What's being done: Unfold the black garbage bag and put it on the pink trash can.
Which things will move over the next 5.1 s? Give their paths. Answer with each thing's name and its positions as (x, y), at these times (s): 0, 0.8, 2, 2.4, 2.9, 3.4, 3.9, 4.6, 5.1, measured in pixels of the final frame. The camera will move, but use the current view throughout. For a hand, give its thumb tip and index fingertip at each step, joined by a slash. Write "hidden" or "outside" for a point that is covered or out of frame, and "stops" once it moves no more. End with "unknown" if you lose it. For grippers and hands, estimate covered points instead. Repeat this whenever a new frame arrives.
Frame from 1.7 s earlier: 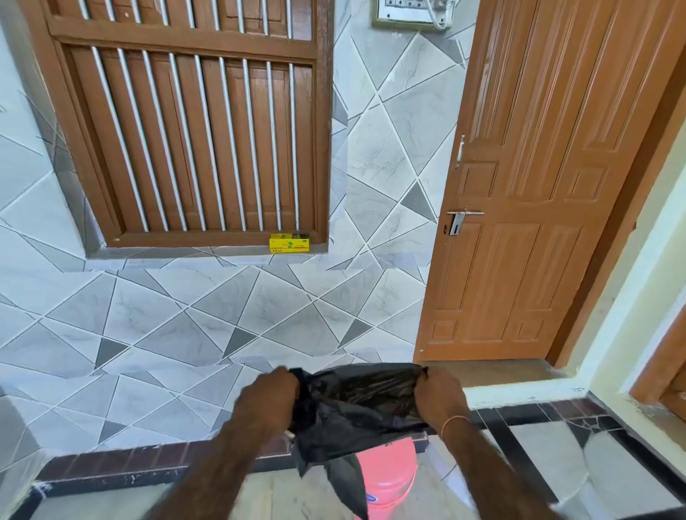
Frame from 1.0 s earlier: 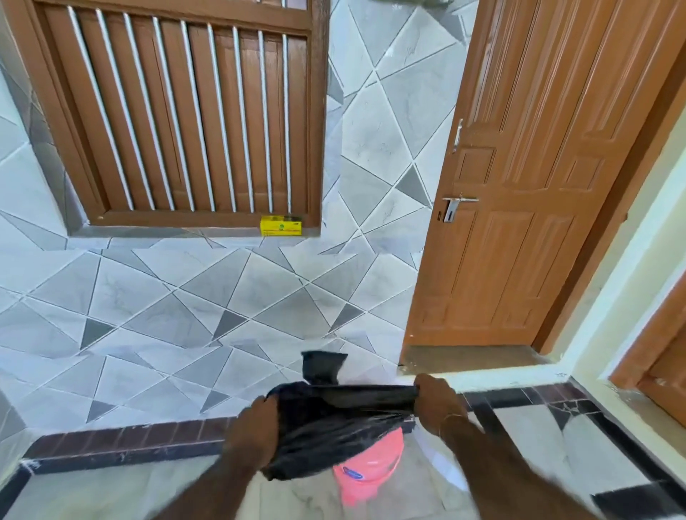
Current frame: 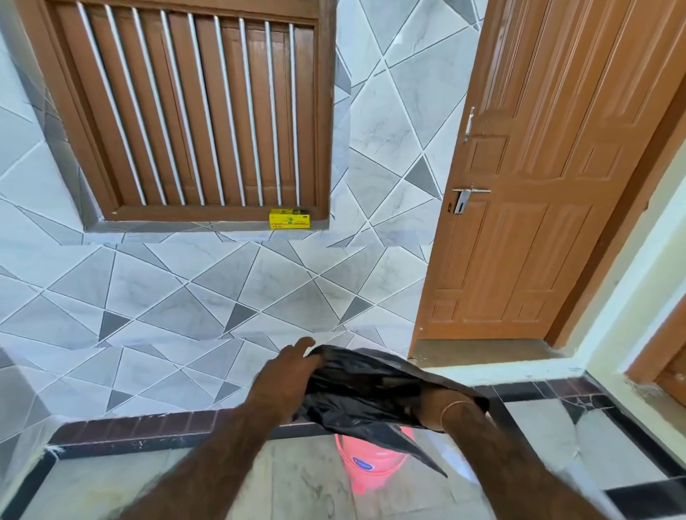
black garbage bag: (370, 395) (361, 328) (364, 381) (353, 388) (359, 406) (385, 309) (373, 394) (402, 413) (419, 431)
left hand: (308, 380)/(317, 359) (273, 311)/(264, 281) (271, 339)/(291, 332) (276, 345)/(273, 328) (288, 361)/(296, 330) (286, 363)/(292, 324) (304, 378)/(289, 336) (325, 396)/(327, 360) (344, 427)/(345, 382)
right hand: (416, 398)/(422, 392) (437, 322)/(434, 333) (430, 377)/(431, 381) (416, 360)/(409, 359) (442, 394)/(439, 400) (456, 345)/(453, 331) (471, 372)/(464, 368) (495, 382)/(488, 379) (496, 388)/(492, 397)

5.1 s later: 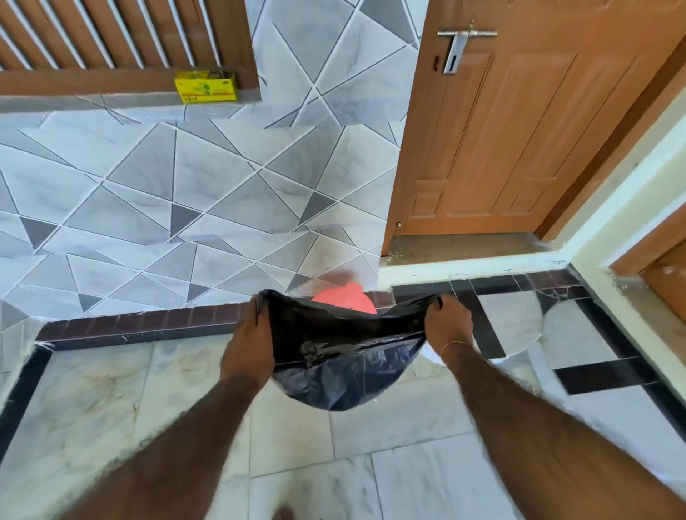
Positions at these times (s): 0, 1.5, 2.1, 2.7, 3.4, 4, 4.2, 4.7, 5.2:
black garbage bag: (343, 348) (272, 244) (257, 257) (289, 271) (326, 257) (338, 282) (337, 285) (339, 292) (334, 320)
left hand: (258, 346)/(263, 298) (199, 260)/(206, 218) (194, 245)/(193, 210) (237, 256)/(236, 220) (290, 253)/(286, 225) (303, 292)/(310, 266) (305, 289)/(307, 267) (301, 305)/(310, 279) (292, 322)/(303, 305)
right hand: (440, 302)/(434, 310) (350, 218)/(354, 237) (330, 210)/(338, 227) (363, 235)/(360, 246) (392, 263)/(387, 268) (396, 286)/(394, 297) (398, 291)/(396, 301) (389, 302)/(389, 313) (375, 333)/(381, 343)

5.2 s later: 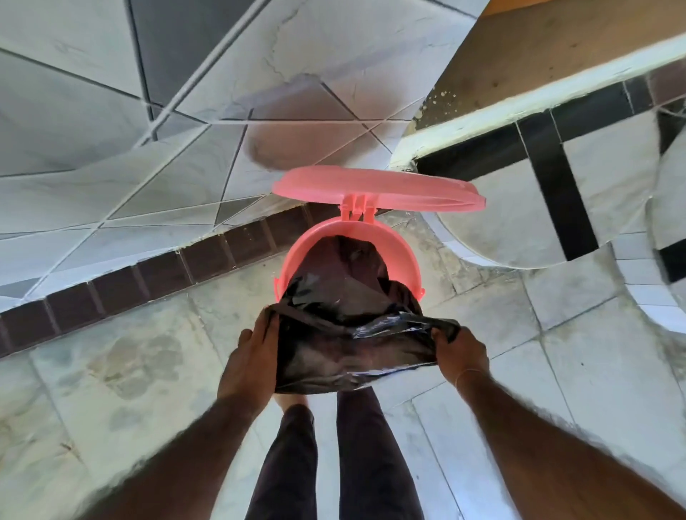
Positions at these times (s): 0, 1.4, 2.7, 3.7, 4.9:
black garbage bag: (348, 322) (350, 265) (347, 285) stops
left hand: (263, 359)/(272, 307) (284, 282)/(286, 228) (301, 330)/(284, 272) (298, 333)/(275, 282) (263, 315)/(272, 322)
right hand: (436, 331)/(447, 339) (382, 252)/(396, 220) (388, 319)/(411, 288) (387, 333)/(419, 302) (427, 301)/(425, 317)

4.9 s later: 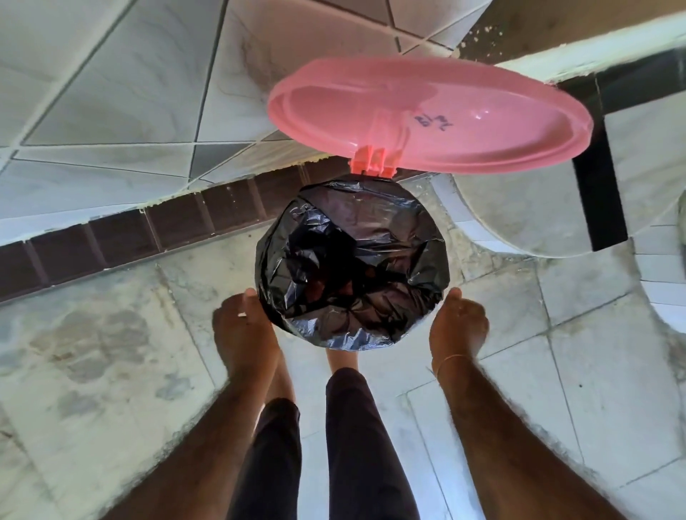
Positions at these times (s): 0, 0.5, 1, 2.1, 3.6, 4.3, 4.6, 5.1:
left hand: (247, 292)/(258, 300) (337, 343)/(326, 341) (313, 239)/(315, 215) (310, 232)/(287, 201) (263, 286)/(281, 298) (291, 223)/(284, 212) (315, 252)/(328, 225) (317, 243)/(329, 217)
right hand: (452, 286)/(443, 304) (386, 223)/(378, 226) (394, 243)/(393, 240) (415, 195)/(418, 201) (449, 273)/(426, 286) (441, 220)/(446, 220) (416, 268)/(423, 235) (413, 261)/(415, 232)

